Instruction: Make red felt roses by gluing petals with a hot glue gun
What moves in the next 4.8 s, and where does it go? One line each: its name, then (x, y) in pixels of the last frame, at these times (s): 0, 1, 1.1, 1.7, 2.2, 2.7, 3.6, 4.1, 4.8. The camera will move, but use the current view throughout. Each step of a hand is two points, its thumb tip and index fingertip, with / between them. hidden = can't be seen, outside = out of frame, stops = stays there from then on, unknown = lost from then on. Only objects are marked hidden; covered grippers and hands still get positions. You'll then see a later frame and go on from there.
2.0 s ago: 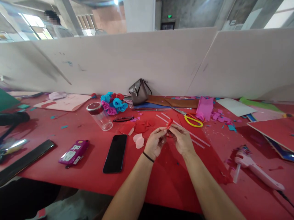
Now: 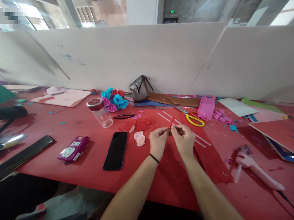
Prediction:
small red felt strip: (171, 123) (171, 127) (171, 126) (167, 128) (167, 127) (166, 127) (162, 128) stops
left hand: (171, 131)/(171, 129) (170, 129)/(169, 129) (172, 129)/(169, 129) (164, 128)/(162, 128) (166, 129)/(164, 129) (167, 130)/(164, 130) (159, 130)/(155, 129) (162, 131)/(158, 130) (162, 132)/(159, 131)
right hand: (172, 127)/(173, 129) (177, 129)/(174, 129) (174, 128)/(173, 127) (180, 129)/(176, 130) (176, 132)/(176, 137) (178, 129)/(172, 131) (177, 128)/(172, 129) stops

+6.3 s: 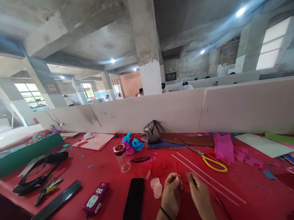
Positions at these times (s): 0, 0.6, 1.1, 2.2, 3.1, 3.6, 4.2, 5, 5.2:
small red felt strip: (179, 173) (180, 175) (180, 173) (184, 170) (179, 176) (187, 196) (186, 200) (194, 206) (194, 208)
left hand: (179, 180)/(177, 178) (181, 180)/(178, 179) (182, 180)/(179, 179) (186, 177)/(184, 177) (181, 181)/(178, 180) (188, 198)/(185, 191) (191, 209)/(186, 199) (177, 199)/(183, 203) (198, 216)/(194, 209)
right hand: (187, 174)/(185, 182) (185, 174)/(185, 179) (186, 173)/(186, 177) (185, 173)/(184, 176) (184, 184)/(181, 178) (191, 210)/(187, 200) outside/(184, 210) outside/(193, 219) outside

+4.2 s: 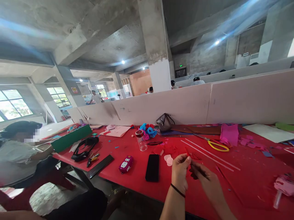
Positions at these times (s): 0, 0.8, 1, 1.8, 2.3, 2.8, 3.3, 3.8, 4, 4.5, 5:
small red felt strip: (189, 157) (194, 157) (193, 158) (191, 163) (200, 167) (202, 168) (205, 169) (169, 165) (164, 161) (166, 161) (193, 170)
left hand: (191, 157)/(189, 157) (183, 153)/(187, 158) (195, 159)/(194, 160) (185, 155)/(192, 162) (179, 163)/(181, 167) (162, 164)/(152, 151) (161, 163)/(153, 150) unknown
right hand: (191, 166)/(188, 165) (194, 166)/(193, 166) (195, 167)/(194, 168) (194, 173)/(195, 175) (199, 170)/(201, 173) unknown

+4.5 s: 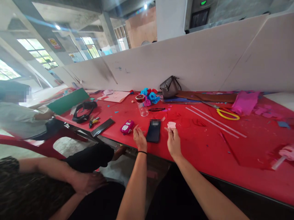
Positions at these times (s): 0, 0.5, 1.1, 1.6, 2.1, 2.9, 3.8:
small red felt strip: (167, 126) (199, 138) (196, 139) (195, 139) (175, 130) (163, 125) (193, 142)
left hand: (138, 128)/(138, 125) (198, 138)/(197, 136) (194, 134)/(191, 134) (194, 135)/(191, 136) (152, 134)/(150, 130) (142, 135)/(141, 132) (191, 142)/(189, 143)
right hand: (170, 130)/(168, 131) (196, 141)/(193, 143) (192, 143)/(189, 144) (192, 143)/(189, 146) (176, 133)/(173, 138) (162, 129)/(159, 131) (189, 149)/(188, 152)

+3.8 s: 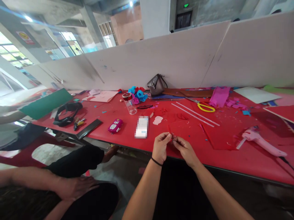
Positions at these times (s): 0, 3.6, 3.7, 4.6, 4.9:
small red felt strip: (171, 133) (182, 131) stops
left hand: (173, 134)/(172, 135) (174, 138)/(177, 136) (175, 140)/(179, 137) (176, 138)/(180, 133) (177, 138)/(179, 134)

